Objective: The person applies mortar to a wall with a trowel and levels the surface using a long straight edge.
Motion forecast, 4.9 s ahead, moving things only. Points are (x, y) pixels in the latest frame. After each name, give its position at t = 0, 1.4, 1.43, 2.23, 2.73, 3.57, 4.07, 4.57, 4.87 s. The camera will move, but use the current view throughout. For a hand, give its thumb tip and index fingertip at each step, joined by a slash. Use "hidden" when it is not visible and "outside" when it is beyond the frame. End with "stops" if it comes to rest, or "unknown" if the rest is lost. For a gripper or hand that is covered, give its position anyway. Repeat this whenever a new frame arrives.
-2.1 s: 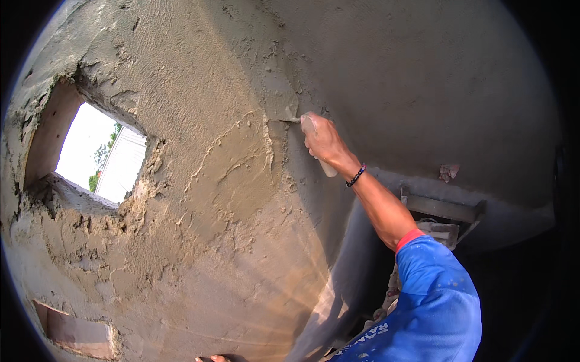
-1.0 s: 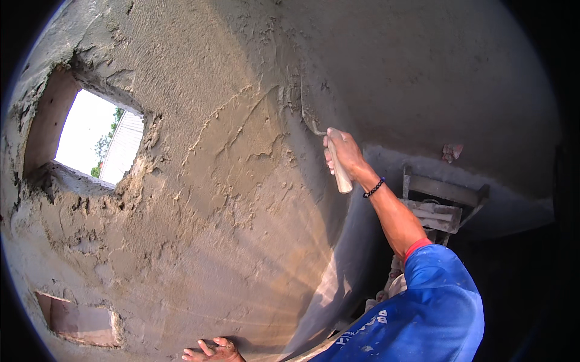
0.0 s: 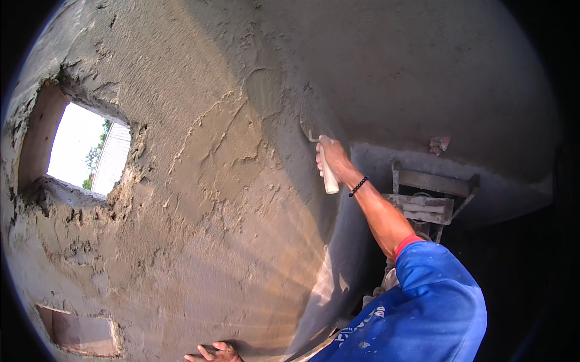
pointed mortar trowel with a pale handle: (313, 134) (415, 267) (415, 267) (417, 205) (387, 133) (332, 130) (289, 114) (340, 159) (304, 108)
left hand: (214, 343)/(197, 346) (230, 310)/(217, 304) (231, 309)/(218, 303) (183, 349)/(177, 341) (212, 341)/(196, 345) (216, 345)/(195, 348) (216, 343)/(202, 344) (202, 355)/(186, 352) (214, 343)/(192, 345)
right hand: (319, 137)/(317, 150) (414, 272)/(413, 276) (413, 272)/(412, 275) (408, 221)/(409, 211) (354, 149)/(373, 136) (343, 132)/(339, 144) (303, 116)/(298, 133) (348, 158)/(344, 170) (312, 111)/(303, 126)

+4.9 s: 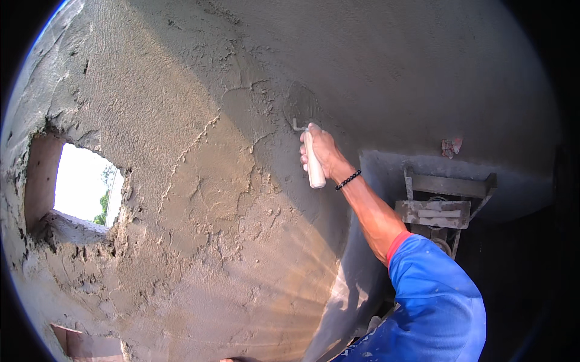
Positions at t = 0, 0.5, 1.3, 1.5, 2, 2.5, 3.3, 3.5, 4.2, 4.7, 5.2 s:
pointed mortar trowel with a pale handle: (302, 123) (256, 75) (230, 215) (306, 162) (248, 267) (265, 179) (348, 244) (391, 254) (410, 260) (411, 255) (407, 258)
left hand: (223, 360)/(202, 361) (222, 359)/outside (223, 361)/(209, 361) (222, 359)/(208, 360) (224, 358)/(210, 360) (226, 355)/(211, 357) (224, 356)/(209, 357) (226, 355)/(211, 355) (223, 359)/outside (228, 348)/(213, 351) (237, 359)/outside
right hand: (310, 125)/(302, 142) (267, 70)/(272, 91) (260, 229)/(268, 223) (316, 164)/(317, 176) (263, 282)/(271, 281) (280, 182)/(276, 200) (355, 257)/(357, 259) (393, 267)/(396, 267) (409, 271)/(412, 269) (423, 262)/(424, 262) (410, 263)/(415, 259)

